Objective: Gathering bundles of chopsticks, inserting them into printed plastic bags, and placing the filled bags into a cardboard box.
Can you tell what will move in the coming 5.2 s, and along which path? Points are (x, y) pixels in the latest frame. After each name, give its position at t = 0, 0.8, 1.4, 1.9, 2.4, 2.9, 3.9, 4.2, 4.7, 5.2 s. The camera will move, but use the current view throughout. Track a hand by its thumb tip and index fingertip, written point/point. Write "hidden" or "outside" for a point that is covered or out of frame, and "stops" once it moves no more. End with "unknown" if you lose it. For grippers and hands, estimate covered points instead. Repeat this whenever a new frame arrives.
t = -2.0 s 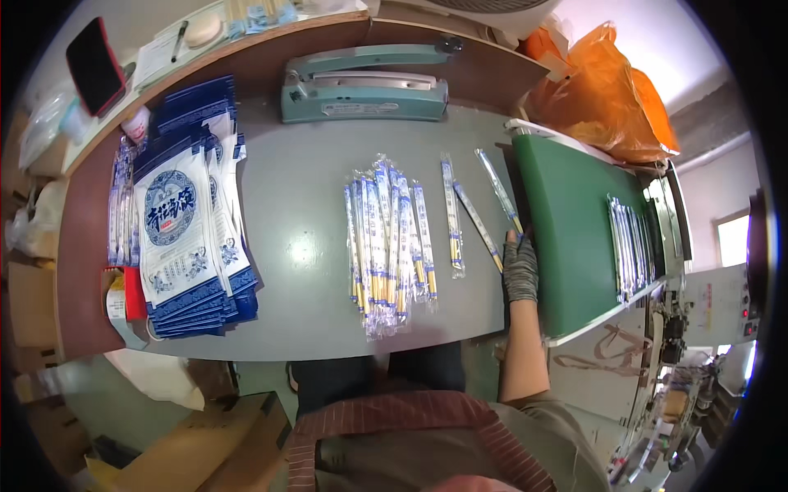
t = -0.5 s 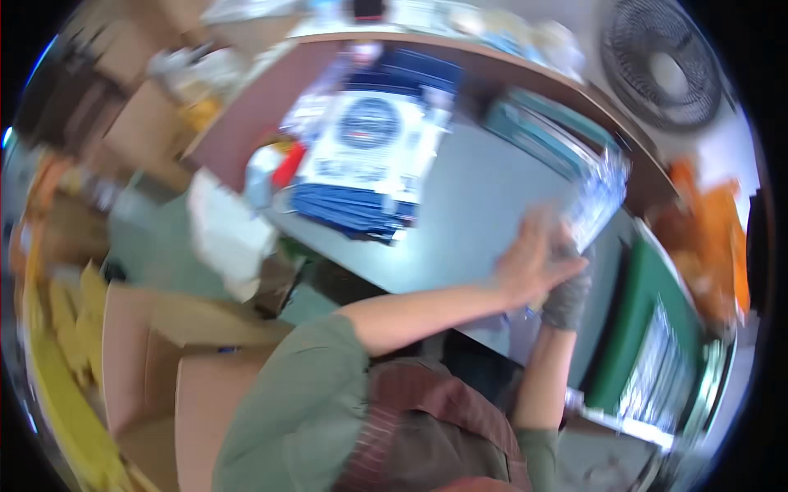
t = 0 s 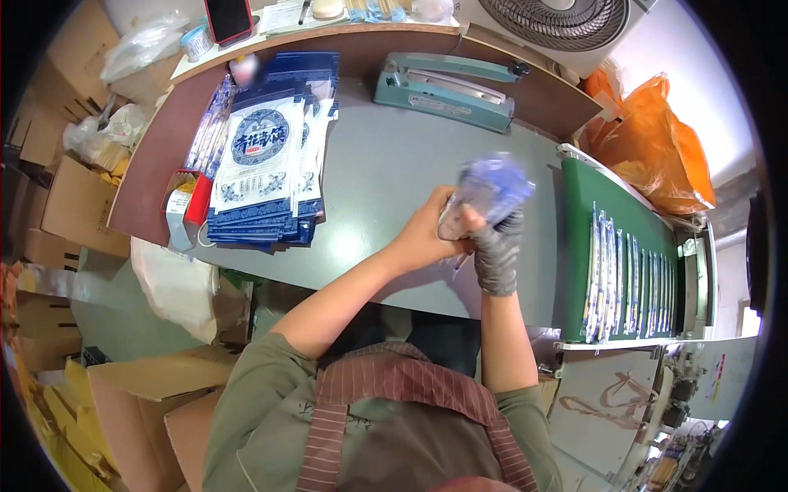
bundle of wrapped chopsticks: (484, 197) (423, 302) (403, 307) (428, 332) (405, 308) (410, 313) (419, 352) (409, 339) (442, 334) (476, 332)
blue and white printed bag: (256, 154) (256, 154) (253, 148) (315, 169) (376, 207) (359, 215) (409, 240) (394, 203) (401, 204) (406, 195)
left hand: (473, 250)/(467, 195) (414, 332)/(407, 322) (259, 204)/(255, 200) (364, 218)/(366, 211) (390, 264)/(393, 259) (375, 254)/(376, 239) (409, 319)/(415, 305) (394, 272)/(390, 239) (424, 378)/(440, 372) (397, 241)/(399, 228)
right hand: (465, 210)/(494, 167) (414, 259)/(413, 236) (401, 254)/(398, 251) (435, 297)/(436, 282) (400, 250)/(396, 241) (389, 264)/(386, 258) (438, 303)/(426, 296) (417, 296)/(414, 277) (445, 358)/(426, 306) (448, 359)/(454, 327)

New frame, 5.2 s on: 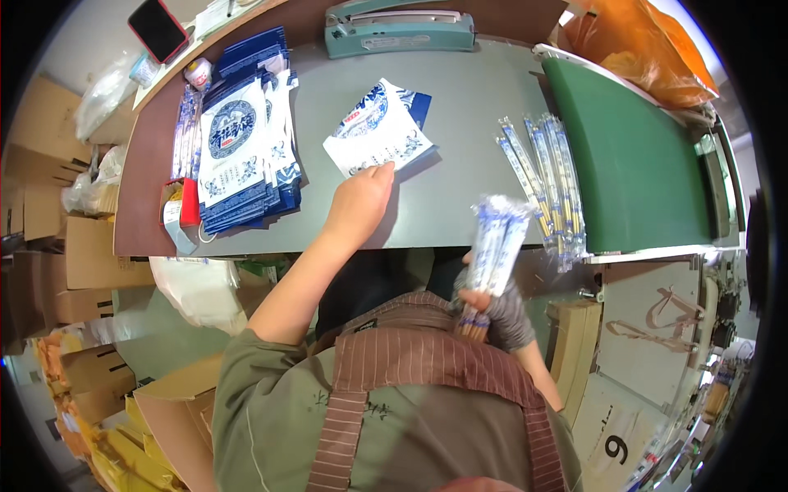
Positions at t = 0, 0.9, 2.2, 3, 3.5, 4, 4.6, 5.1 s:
bundle of wrapped chopsticks: (492, 261) (494, 272) (409, 269) hidden hidden hidden hidden hidden
blue and white printed bag: (377, 133) (386, 158) (380, 177) (342, 112) (322, 126) stops
bundle of wrapped chopsticks: (547, 187) (547, 187) (547, 187) (542, 182) (506, 172) (520, 98) (434, 260) (440, 269)
left hand: (386, 183)/(385, 169) (391, 206)/(393, 194) (386, 255)/(395, 240) (354, 147)/(360, 135) (531, 139)/(488, 98) (488, 153)/(455, 81) (308, 226)/(308, 205) (237, 210)/(237, 192)
right hand: (463, 295)/(465, 258) (472, 288)/(481, 255) (418, 272)/(403, 247) (557, 251)/(578, 235) (554, 170)/(550, 159) (472, 126)/(503, 63) (410, 205)/(407, 204) (432, 202)/(427, 204)

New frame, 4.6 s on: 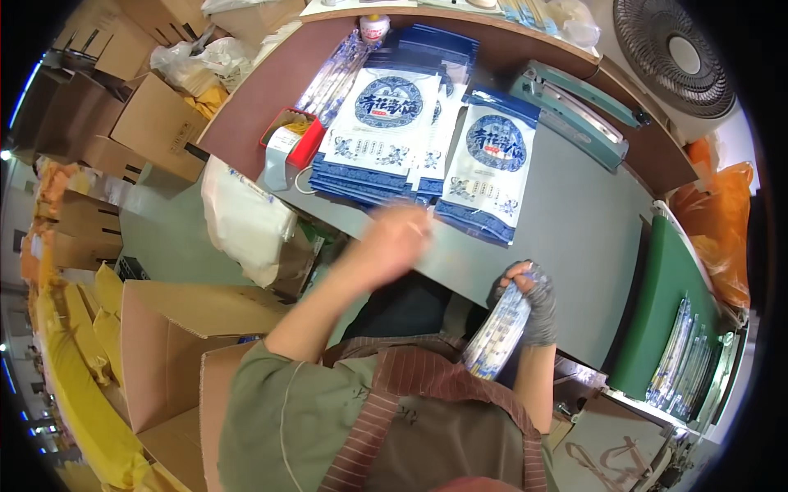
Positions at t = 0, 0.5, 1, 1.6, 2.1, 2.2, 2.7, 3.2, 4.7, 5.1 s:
bundle of wrapped chopsticks: (502, 330) (500, 338) (507, 349) (510, 361) (485, 335) (484, 341) (491, 349) (630, 166) hidden hidden
blue and white printed bag: (382, 121) (379, 118) (379, 116) (512, 202) (486, 207) (496, 211) (526, 247) (604, 185) (488, 143) (488, 143)
bundle of wrapped chopsticks: (683, 359) (683, 359) (683, 359) (683, 359) (683, 359) (683, 359) (683, 359) (683, 359) (611, 297) (546, 239)
left hand: (422, 244)/(433, 225) (351, 181)/(362, 167) (363, 146)/(365, 153) (520, 282)/(519, 280) (502, 275)/(513, 260) (510, 286)/(523, 274) (519, 321)/(533, 320) (659, 132)/(669, 123) (622, 312)/(623, 263) (554, 254)/(556, 204)
right hand: (518, 280)/(513, 276) (533, 287)/(526, 284) (546, 305)/(539, 299) (550, 325)/(549, 317) (515, 281)/(508, 283) (511, 289)/(511, 287) (509, 333)/(530, 333) (687, 196)/(676, 171) (559, 331)/(597, 316) (657, 340)/(668, 334)

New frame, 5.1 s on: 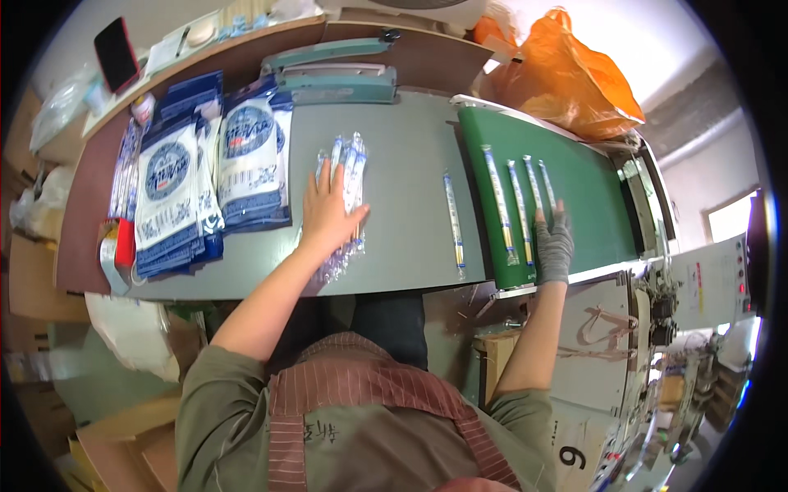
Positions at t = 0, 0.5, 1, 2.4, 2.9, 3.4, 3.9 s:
bundle of wrapped chopsticks: (339, 203) (369, 213) (391, 131) (311, 318) (342, 324) (344, 313) (347, 337)
blue and white printed bag: (166, 187) (166, 187) (166, 187) (162, 189) (317, 182) (326, 200) (337, 247)
left hand: (363, 209)/(337, 167) (349, 166)/(326, 160) (397, 199)/(340, 118) (162, 237)/(162, 232) (329, 250)/(328, 243) (324, 242)/(325, 238) (346, 305)/(348, 298)
right hand: (528, 214)/(538, 201) (444, 191)/(465, 191) (354, 165)/(384, 123) (302, 256)/(300, 256) (341, 265)/(336, 263) (329, 252)/(327, 252) (355, 322)/(372, 319)

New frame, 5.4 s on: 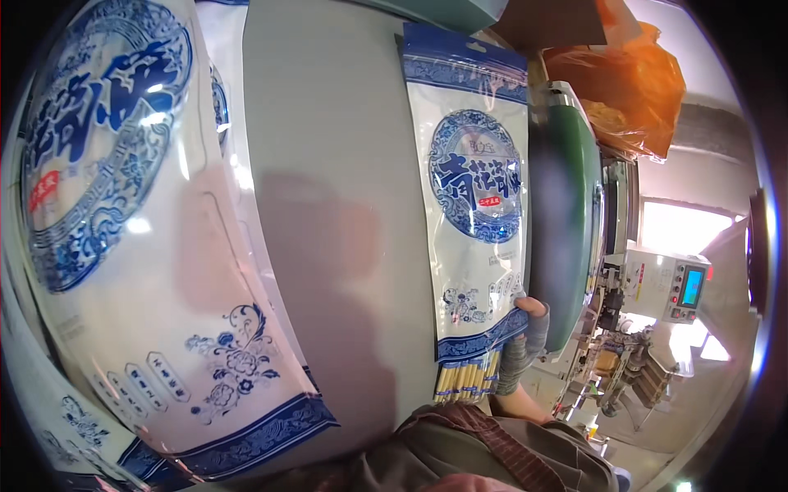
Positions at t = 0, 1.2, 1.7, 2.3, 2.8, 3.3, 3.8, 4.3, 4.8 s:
blue and white printed bag: (148, 221) (148, 221) (148, 221) (148, 221) (148, 221) (165, 139) (179, 117) (146, 144) (339, 161)
bundle of wrapped chopsticks: (468, 375) (448, 354) (550, 449) hidden hidden hidden hidden hidden hidden
blue and white printed bag: (478, 203) (514, 217) (553, 435) hidden (333, 292) (479, 345) (452, 211) (187, 184) outside
left hand: (416, 210)/(417, 194) (423, 325)/(421, 330) (531, 487)/(551, 476) unknown
right hand: (520, 334)/(517, 304) (482, 306)/(504, 288) (570, 411)/(581, 396) unknown

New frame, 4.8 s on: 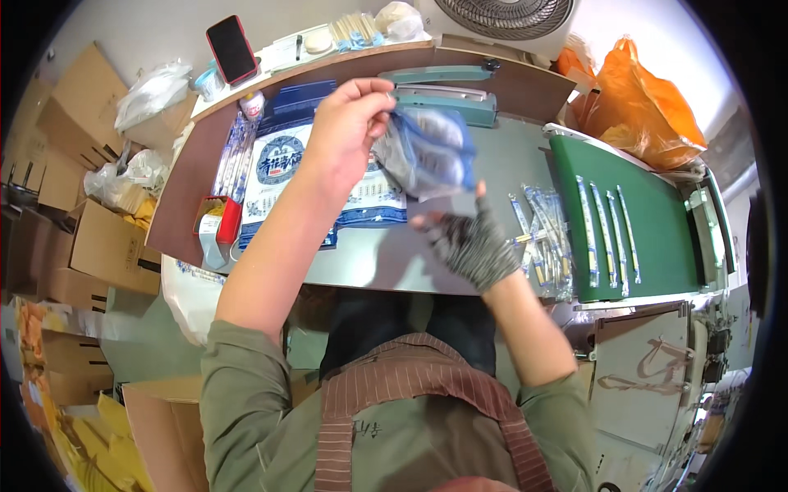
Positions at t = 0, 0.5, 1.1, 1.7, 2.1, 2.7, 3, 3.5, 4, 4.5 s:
blue and white printed bag: (425, 166) (419, 208) (408, 301) (203, 386) (266, 449) (281, 437) (284, 468) hidden hidden hidden
blue and white printed bag: (431, 148) (402, 228) (409, 302) (176, 429) (256, 449) (272, 438) (277, 468) (222, 448) hidden hidden
bundle of wrapped chopsticks: (543, 240) (543, 240) (543, 240) (543, 240) (543, 240) (543, 240) (543, 240) (543, 240) (543, 240) (518, 212)
left hand: (383, 106)/(384, 92) (332, 226)/(323, 193) (369, 287)/(405, 288) (142, 417)/(148, 388) (248, 449)/(253, 445) (269, 444)/(271, 439) (269, 466)/(275, 464) (204, 423)/(209, 427) (451, 264)/(433, 228) (524, 224)/(509, 182)
right hand: (464, 180)/(433, 196) (430, 211)/(416, 211) (436, 346)/(431, 332) (154, 408)/(137, 355) (244, 446)/(236, 416) (246, 432)/(236, 408) (239, 431)/(232, 410) (228, 443)/(210, 425) (558, 314)/(576, 307) (478, 263)/(504, 232)

